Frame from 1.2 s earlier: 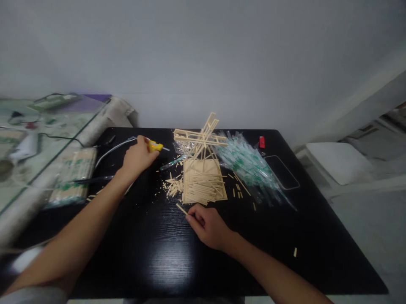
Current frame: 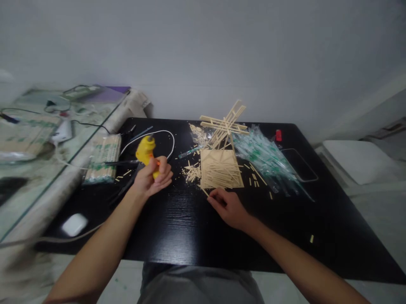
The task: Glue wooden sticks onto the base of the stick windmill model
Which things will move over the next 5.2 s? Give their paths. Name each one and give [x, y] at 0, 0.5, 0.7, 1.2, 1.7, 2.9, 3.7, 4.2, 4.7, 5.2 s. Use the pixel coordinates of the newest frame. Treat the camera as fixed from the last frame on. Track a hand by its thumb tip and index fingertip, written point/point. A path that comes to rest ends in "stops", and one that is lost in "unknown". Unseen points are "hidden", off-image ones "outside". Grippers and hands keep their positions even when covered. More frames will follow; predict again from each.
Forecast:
yellow hot glue gun: [147, 151] [173, 164] [176, 165] [183, 169] [182, 171] [195, 185] [195, 185] [195, 185] [194, 183] [195, 187]
left hand: [155, 159]/[159, 174] [185, 171]/[186, 175] [189, 172]/[189, 179] [192, 177]/[193, 183] [191, 180]/[190, 179] [198, 193]/[197, 190] [199, 193]/[196, 193] [199, 194]/[194, 195] stops
right hand: [208, 199]/[210, 201] [211, 192]/[213, 198] [209, 195]/[213, 198] [210, 192]/[211, 191] [207, 193]/[212, 193] [208, 192]/[207, 192] stops

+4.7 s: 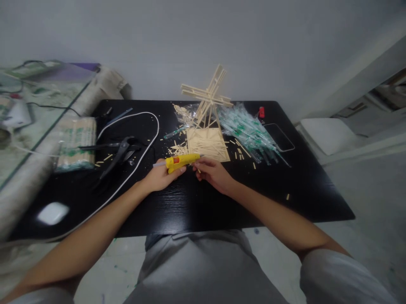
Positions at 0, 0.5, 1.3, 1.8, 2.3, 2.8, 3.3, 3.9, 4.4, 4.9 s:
yellow hot glue gun: [181, 160] [182, 164] [183, 164] [183, 166] stops

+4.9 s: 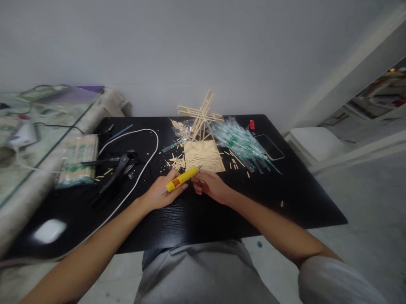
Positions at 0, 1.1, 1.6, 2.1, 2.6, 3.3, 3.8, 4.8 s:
left hand: [185, 185]/[179, 183] [183, 174]/[183, 182] [185, 180]/[181, 188] [185, 179]/[181, 186] [186, 182]/[181, 185] stops
right hand: [193, 175]/[197, 179] [192, 177]/[188, 180] [191, 179]/[192, 182] [194, 178]/[192, 179] [194, 179]/[196, 182] stops

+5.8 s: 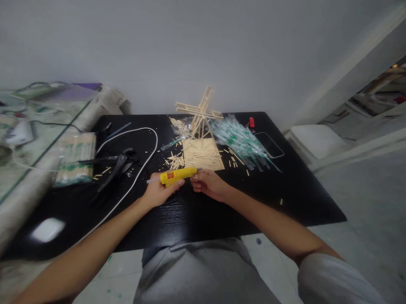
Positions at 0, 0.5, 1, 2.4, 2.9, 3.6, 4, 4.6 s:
right hand: [191, 178]/[197, 181] [191, 179]/[197, 181] [191, 179]/[197, 181] [191, 178]/[197, 181] [191, 177]/[197, 180] [190, 179]/[189, 178] [190, 177]/[190, 178] [192, 178]/[197, 180]

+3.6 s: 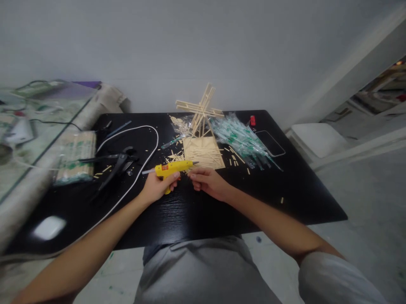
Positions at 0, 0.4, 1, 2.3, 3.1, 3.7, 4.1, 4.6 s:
yellow hot glue gun: [172, 169] [175, 172] [176, 174] [178, 174] [176, 168] [189, 173] stops
left hand: [181, 173]/[177, 181] [183, 177]/[179, 182] [183, 178]/[174, 184] [183, 179]/[173, 184] [179, 175]/[177, 173] [177, 180]/[181, 164] stops
right hand: [190, 178]/[189, 176] [191, 175]/[190, 176] [193, 176]/[198, 178] [192, 174]/[195, 177] [197, 168]/[203, 173] [189, 176]/[190, 183] stops

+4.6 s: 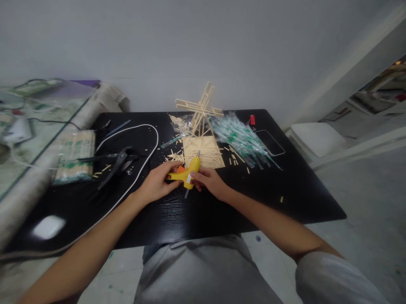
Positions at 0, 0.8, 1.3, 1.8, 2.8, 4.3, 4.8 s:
yellow hot glue gun: [190, 173] [191, 174] [193, 181] stops
left hand: [180, 179]/[182, 164] [183, 182]/[178, 173] [182, 185]/[187, 172] [182, 185]/[185, 173] [183, 183]/[185, 169] [184, 184]/[185, 168] [182, 185]/[192, 172]
right hand: [189, 173]/[193, 181] [198, 161]/[193, 177] [192, 167]/[193, 178] [190, 169]/[193, 178] [192, 167]/[192, 176] [195, 163]/[194, 177] [194, 167]/[192, 179]

